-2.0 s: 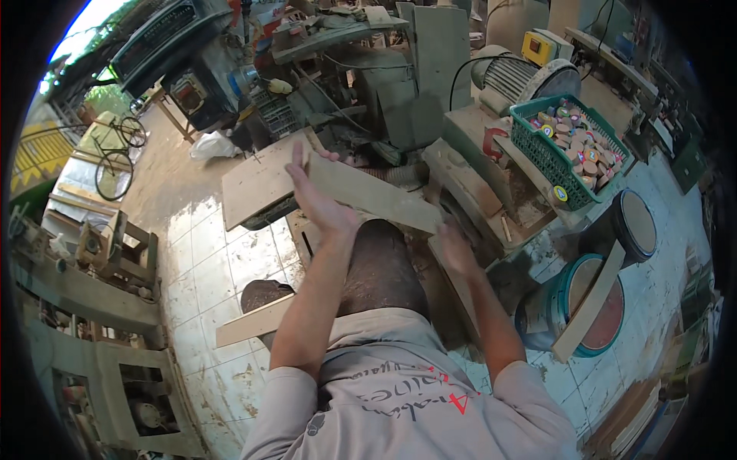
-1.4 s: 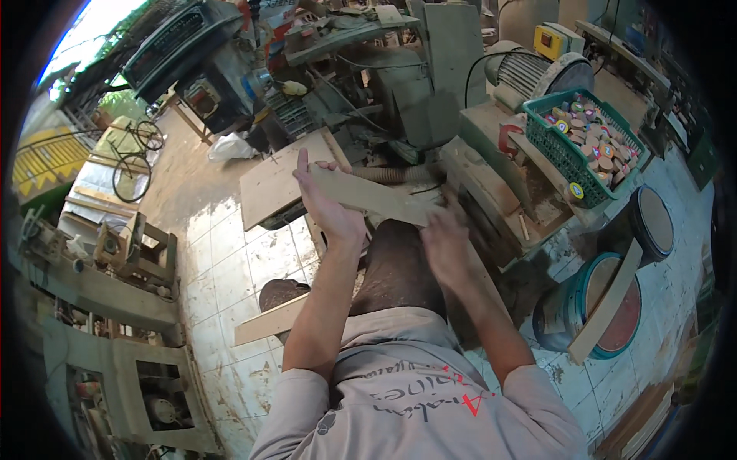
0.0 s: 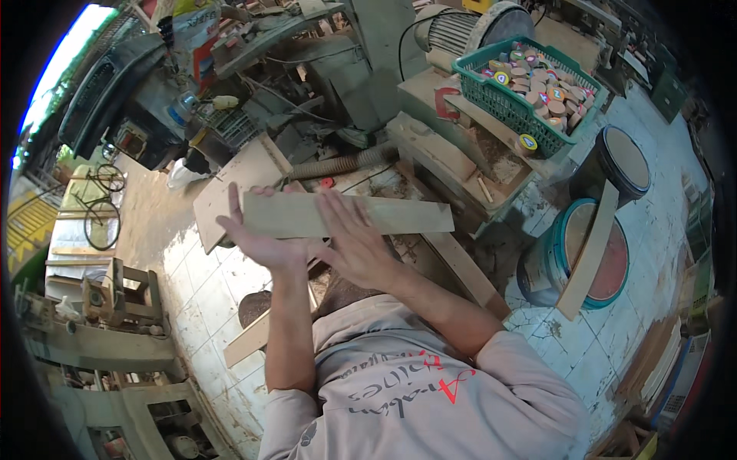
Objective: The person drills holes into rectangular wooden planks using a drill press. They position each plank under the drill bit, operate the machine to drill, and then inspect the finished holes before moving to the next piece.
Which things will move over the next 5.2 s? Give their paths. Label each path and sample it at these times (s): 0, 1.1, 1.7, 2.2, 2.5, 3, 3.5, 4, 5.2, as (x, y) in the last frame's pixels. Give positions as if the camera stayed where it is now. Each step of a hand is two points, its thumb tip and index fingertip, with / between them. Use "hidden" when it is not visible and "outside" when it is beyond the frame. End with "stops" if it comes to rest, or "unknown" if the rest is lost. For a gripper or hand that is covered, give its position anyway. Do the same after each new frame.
plain wooden plank: (346, 215) (274, 223) (244, 198) (263, 199) (300, 198) (278, 226) (293, 224) (322, 232) (289, 222)
left hand: (216, 219)/(237, 181) (227, 230)/(248, 190) (237, 205)/(248, 168) (246, 204)/(272, 169) (293, 197)/(305, 175) (226, 225)/(273, 187) (364, 239)/(339, 199) (263, 227)/(236, 195) (261, 243)/(268, 206)
right hand: (314, 247)/(327, 194) (368, 249)/(371, 208) (320, 225)/(310, 198) (297, 243)/(288, 211) (325, 254)/(315, 215) (404, 200)/(396, 195) (369, 237)/(376, 235) (384, 248)/(400, 253) (356, 245)/(370, 259)

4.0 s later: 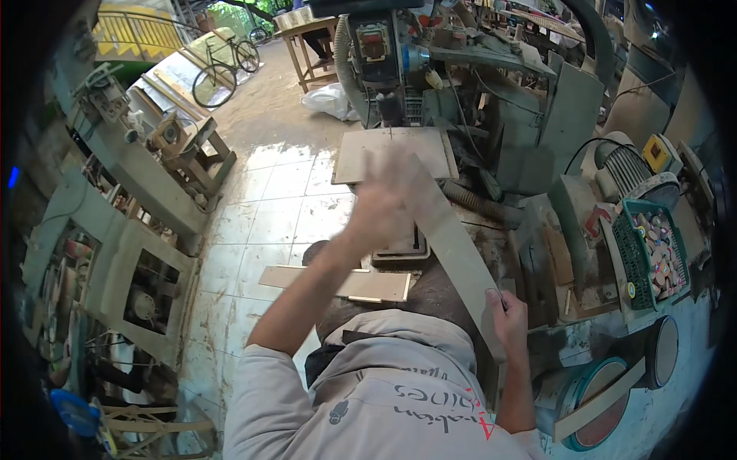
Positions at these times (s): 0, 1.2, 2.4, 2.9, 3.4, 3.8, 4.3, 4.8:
plain wooden plank: (451, 244) (454, 221) (419, 234) (415, 238) (396, 222) (426, 241) (522, 213) (544, 208)
wooden drilling jig with pale edge strips: (343, 283) (343, 283) (343, 283) (343, 283) (343, 283) (343, 283) (333, 284) (223, 228)
left hand: (423, 206)/(422, 164) (441, 221)/(446, 195) (341, 205)/(391, 180) (322, 192)/(385, 167) (484, 306)/(486, 261) (315, 153)/(291, 134) (354, 314)/(356, 271) (232, 227)/(203, 206)
right hand: (492, 292)/(494, 304) (485, 276)/(480, 293) (464, 274)/(499, 238) (519, 284)/(514, 276) (461, 277)/(473, 282) (483, 291)/(491, 296) (516, 310)/(514, 286) (546, 292)/(523, 267)

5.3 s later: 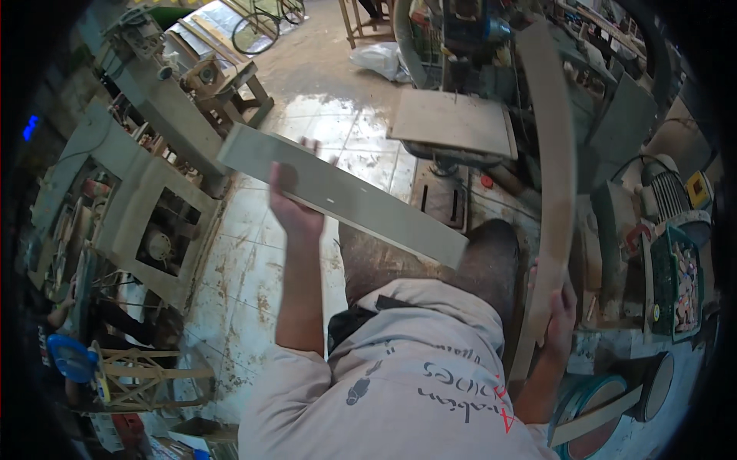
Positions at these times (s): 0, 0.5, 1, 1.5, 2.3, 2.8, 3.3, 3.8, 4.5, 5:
plain wooden plank: (556, 184) (419, 210) (414, 209) (438, 235) (428, 222) (418, 220) (421, 222) (419, 224) (414, 221) (400, 203)
wooden drilling jig with pale edge strips: (343, 198) (355, 214) (360, 223) (359, 222) (376, 214) (322, 142) (321, 140) (324, 139) (317, 135) (358, 212)
left hand: (272, 164)/(291, 141) (320, 181)/(378, 157) (311, 173)/(368, 145) (315, 168)/(373, 141) (321, 167)/(381, 143) (321, 172)/(378, 144) (315, 171)/(379, 141) (315, 172)/(381, 141) (311, 174)/(384, 137) (323, 179)/(393, 144)
right hand: (556, 290)/(547, 261) (485, 309)/(490, 271) (481, 301)/(484, 268) (501, 327)/(506, 296) (485, 324)/(492, 294) (478, 324)/(484, 295) (476, 324)/(483, 295) (473, 324)/(480, 297) (473, 321)/(479, 295) (464, 310)/(470, 281)

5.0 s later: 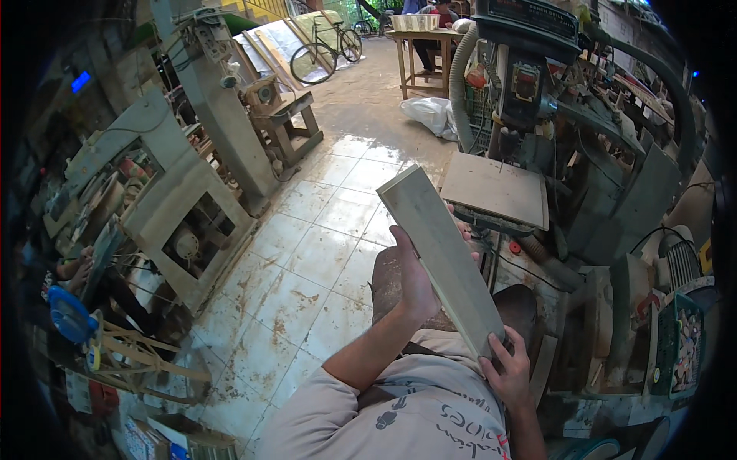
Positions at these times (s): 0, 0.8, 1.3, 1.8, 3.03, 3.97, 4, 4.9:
plain wooden plank: (443, 259) (449, 261) (538, 285) (545, 305) (438, 226) (458, 233) (455, 230) (441, 248)
wooden drilling jig with pale edge strips: (426, 262) (432, 272) (518, 283) (529, 295) (432, 228) (442, 239) (439, 237) (431, 258)
left hand: (385, 227)/(447, 206) (397, 231)/(450, 209) (510, 274)/(550, 263) (523, 274)/(548, 265) (382, 193)/(419, 200) (470, 232)/(478, 205) (468, 230)/(476, 204) (436, 227)/(438, 212)
right hand: (481, 363)/(491, 337) (486, 362)/(501, 332) (564, 188)/(541, 168) (525, 138)/(529, 191) (486, 316)/(499, 294) (499, 300)/(485, 303) stops

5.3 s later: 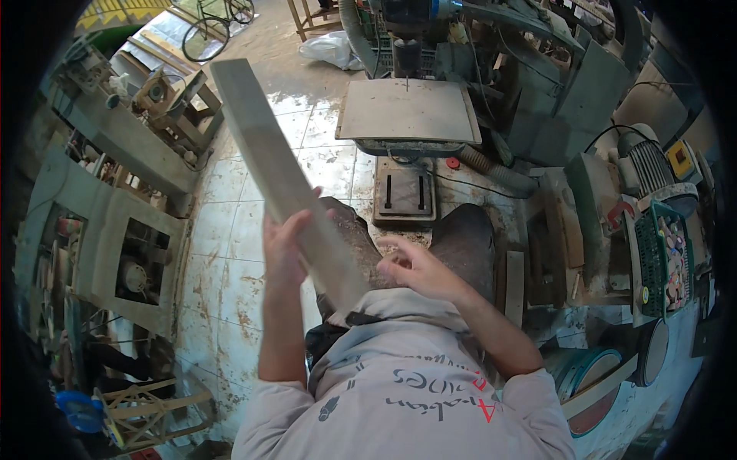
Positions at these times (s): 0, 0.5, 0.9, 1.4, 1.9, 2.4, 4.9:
plain wooden plank: (282, 184) (336, 164) (348, 162) (363, 158) (373, 158) hidden hidden
wooden drilling jig with pale edge strips: (271, 190) (332, 159) (336, 156) (362, 156) (370, 156) (335, 144) (339, 142)
left hand: (309, 213)/(294, 183) (281, 233)/(298, 189) (286, 210)/(310, 179) (292, 222)/(315, 188) (294, 222)/(317, 189) (285, 181)/(312, 160) (294, 166)/(330, 143)
right hand: (381, 267)/(379, 245) (387, 147)/(399, 126) (418, 131)/(416, 108) (417, 132)/(415, 109) (427, 133)/(426, 116) (414, 143)/(416, 124) unknown

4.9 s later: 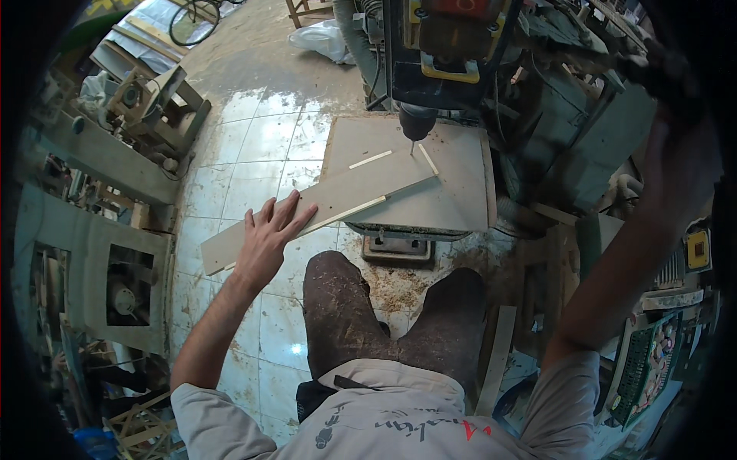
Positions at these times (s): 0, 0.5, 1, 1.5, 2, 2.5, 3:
wooden drilling jig with pale edge strips: (322, 205) (324, 203) (322, 205) (318, 219) (358, 226) (420, 218) (433, 178)
drill press feed lever with black grip: hidden (610, 168) (631, 144) hidden hidden hidden hidden
left hand: (270, 235)/(311, 207) (269, 233)/(311, 207) (270, 234)/(311, 207) (278, 256)/(315, 221) (345, 276)/(349, 228) (376, 222)/(387, 188) (397, 181)/(393, 145)

